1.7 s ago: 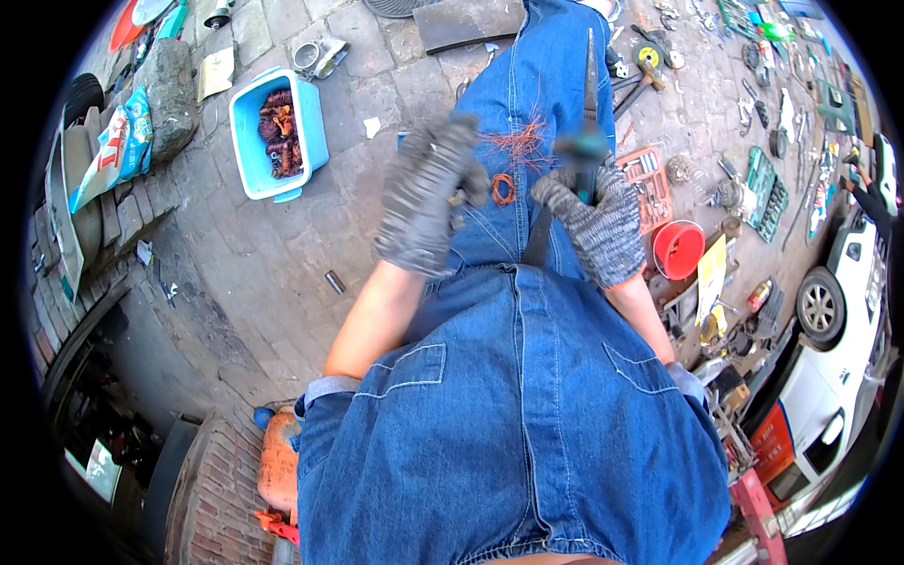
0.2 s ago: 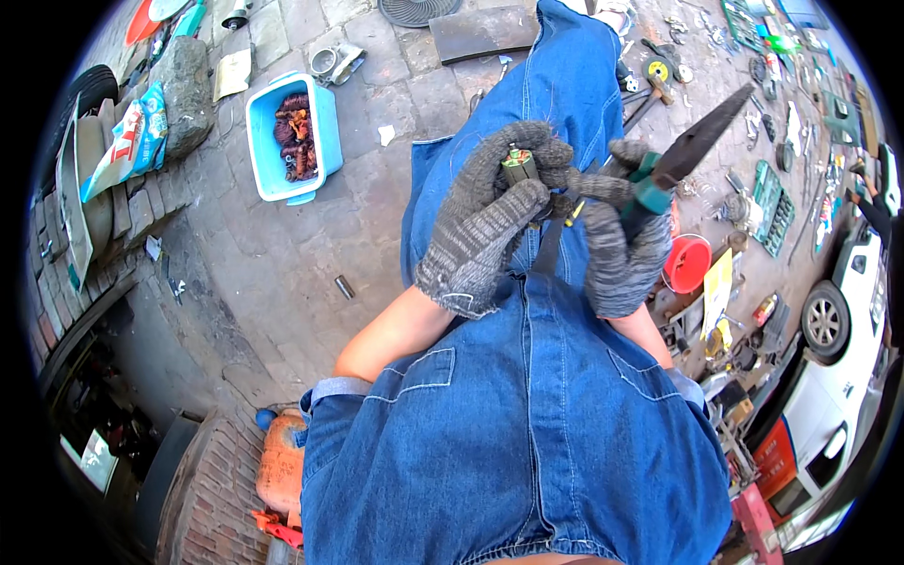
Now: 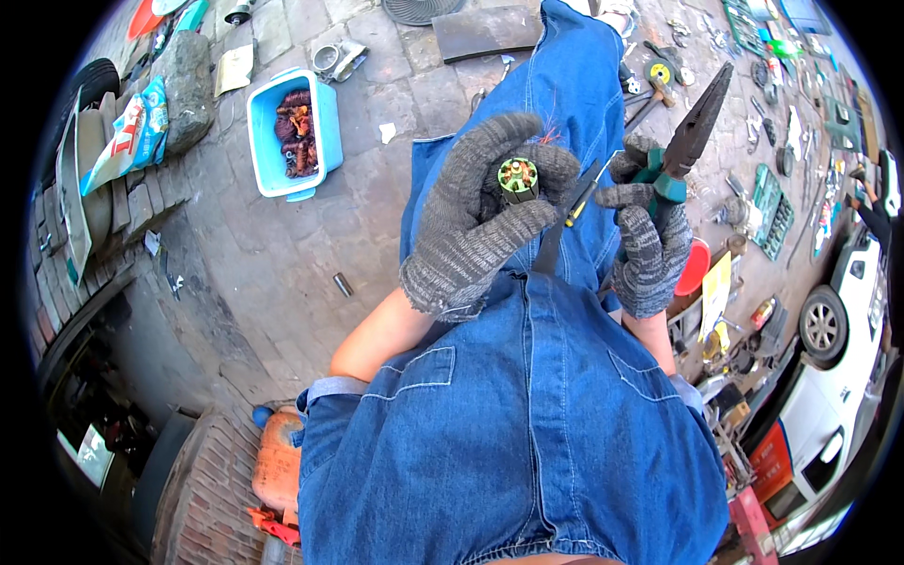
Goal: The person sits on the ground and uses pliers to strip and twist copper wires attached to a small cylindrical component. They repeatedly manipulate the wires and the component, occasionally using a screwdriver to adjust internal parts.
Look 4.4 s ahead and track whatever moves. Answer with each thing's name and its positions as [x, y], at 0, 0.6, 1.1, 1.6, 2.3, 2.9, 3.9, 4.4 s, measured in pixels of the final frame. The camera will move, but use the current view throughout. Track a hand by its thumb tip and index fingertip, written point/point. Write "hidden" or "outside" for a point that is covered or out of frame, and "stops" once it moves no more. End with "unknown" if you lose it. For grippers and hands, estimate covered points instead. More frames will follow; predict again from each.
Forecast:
green-handled needle-nose pliers: [672, 167] [646, 193] [633, 195] [624, 195] [600, 257] [591, 254] stops
small cylindrical motor armature: [517, 179] [518, 199] [520, 202] [523, 189] [500, 171] [505, 181] [507, 185] [480, 170]
left hand: [548, 215]/[534, 130] [547, 233]/[529, 152] [547, 229]/[528, 172] [545, 229]/[532, 162] [515, 193]/[504, 144] [503, 191]/[512, 155] [509, 203]/[518, 152] [501, 200]/[488, 146]
right hand: [622, 213]/[633, 157] [592, 239]/[611, 193] [583, 240]/[601, 189] [581, 241]/[595, 193] [596, 317]/[589, 273] [595, 308]/[590, 280] [593, 281]/[599, 255] [583, 286]/[594, 249]

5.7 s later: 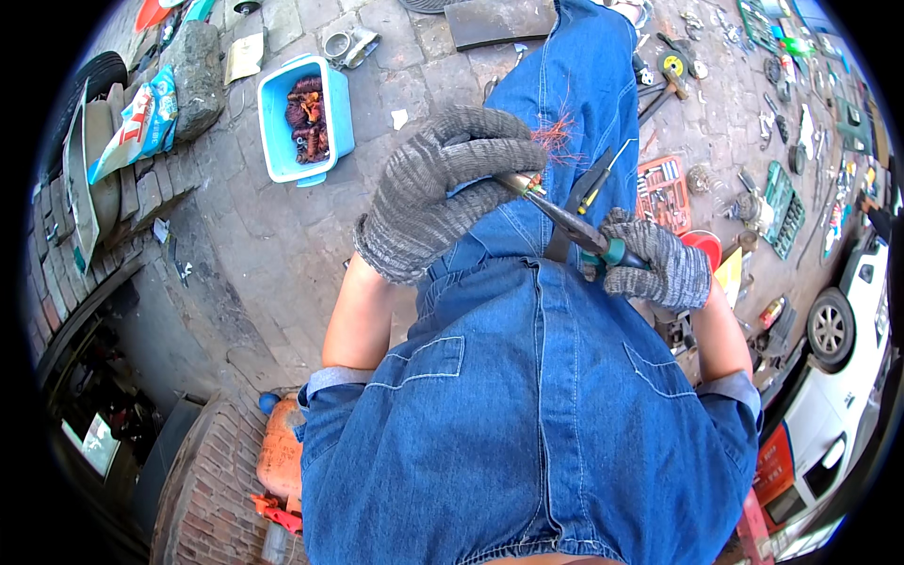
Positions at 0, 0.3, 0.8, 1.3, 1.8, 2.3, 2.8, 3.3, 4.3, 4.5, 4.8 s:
green-handled needle-nose pliers: [596, 242] [595, 236] [623, 236] [612, 249] [617, 233] [607, 231] [594, 223] [582, 210] [577, 219] [510, 234] [449, 228]
small cylindrical motor armature: [514, 181] [509, 171] [530, 181] [477, 142] [494, 164] [507, 165] [521, 149] [509, 140] [493, 127] [419, 92] [328, 142]
left hand: [515, 195]/[538, 153] [516, 188]/[534, 146] [530, 196]/[549, 152] [492, 163]/[486, 126] [517, 198]/[519, 139] [536, 211]/[519, 134] [546, 205]/[527, 133] [538, 187]/[501, 110] [529, 167]/[482, 100] [380, 127]/[434, 86] [239, 197]/[333, 131]
right hand: [601, 286]/[591, 250] [601, 280]/[588, 260] [624, 268]/[627, 237] [614, 280]/[619, 248] [611, 274]/[603, 242] [602, 272]/[597, 244] [597, 266]/[590, 234] [579, 258]/[593, 210] [566, 264]/[577, 224] [516, 274]/[522, 227] [476, 263]/[476, 211]

